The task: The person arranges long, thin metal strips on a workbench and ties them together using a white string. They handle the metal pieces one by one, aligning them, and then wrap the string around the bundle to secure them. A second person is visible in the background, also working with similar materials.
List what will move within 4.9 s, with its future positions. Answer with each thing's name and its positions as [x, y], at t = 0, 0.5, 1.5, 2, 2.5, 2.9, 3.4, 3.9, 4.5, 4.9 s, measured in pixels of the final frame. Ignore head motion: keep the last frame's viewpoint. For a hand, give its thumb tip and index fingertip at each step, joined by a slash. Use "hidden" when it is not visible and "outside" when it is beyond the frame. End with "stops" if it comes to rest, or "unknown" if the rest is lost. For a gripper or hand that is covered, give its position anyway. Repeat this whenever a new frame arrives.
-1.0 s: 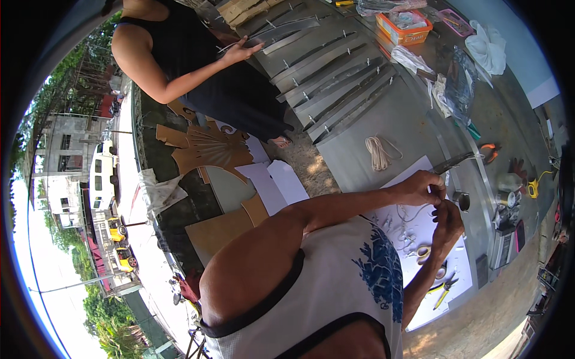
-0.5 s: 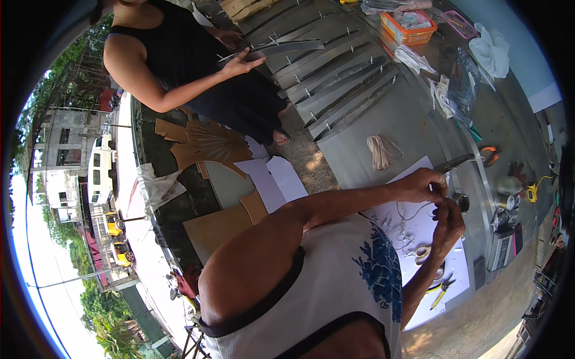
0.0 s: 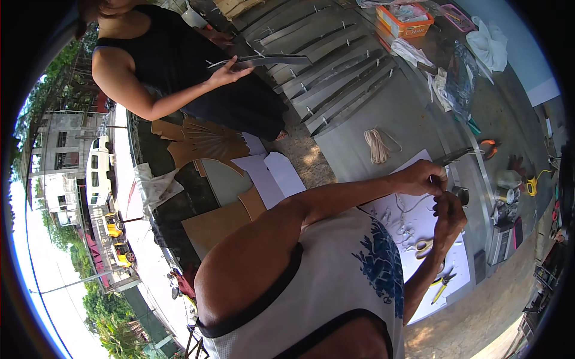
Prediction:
bundle of long thin metal strips: [440, 162] [463, 174] [451, 161] [454, 157] [458, 154] [460, 156] [459, 156] [459, 154] [462, 160] [462, 160]
piece of white string: [429, 196] [428, 193] [433, 192] [436, 188] [438, 183] [439, 186] [440, 188] [438, 184] [451, 170] [453, 166]
left hand: [439, 194]/[441, 189] [438, 189]/[441, 186] [443, 190]/[445, 183] [446, 185]/[448, 180] [446, 180]/[449, 175] [446, 182]/[449, 177] [449, 183]/[450, 177] [451, 171]/[451, 168] [452, 157]/[450, 157] [453, 148]/[451, 148]
right hand: [446, 195]/[442, 194] [443, 195]/[441, 189] [449, 191]/[447, 189] [450, 188]/[448, 184] [453, 182]/[450, 181] [451, 183]/[449, 182] [454, 184]/[449, 184] [457, 176]/[452, 177] [459, 176]/[455, 175] [461, 176]/[457, 176]

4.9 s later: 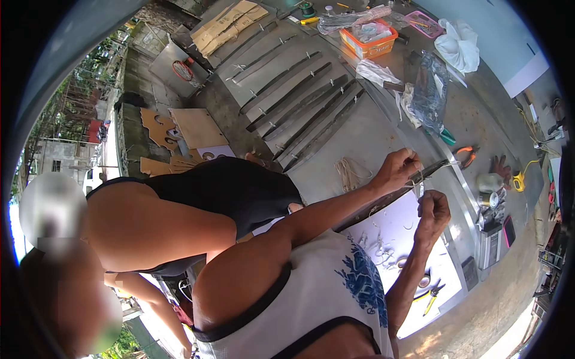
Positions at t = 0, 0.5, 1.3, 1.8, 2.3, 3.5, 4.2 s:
bundle of long thin metal strips: [409, 186] [409, 186] [409, 186] [403, 199] [394, 210] [408, 235] [421, 236]
piece of white string: [420, 184] [420, 181] [412, 189] [409, 192] [407, 193] [392, 218] [403, 210]
left hand: [419, 165]/[416, 165] [415, 158]/[415, 161] [413, 175]/[414, 169] [408, 189]/[407, 167] [404, 193]/[405, 186] [388, 221]/[392, 218] [407, 220]/[407, 215]
right hand: [428, 193]/[425, 193] [428, 192]/[424, 192] [426, 191]/[423, 192] [420, 192]/[418, 187] [410, 196]/[412, 195] [396, 225]/[399, 225] [417, 291]/[430, 295]

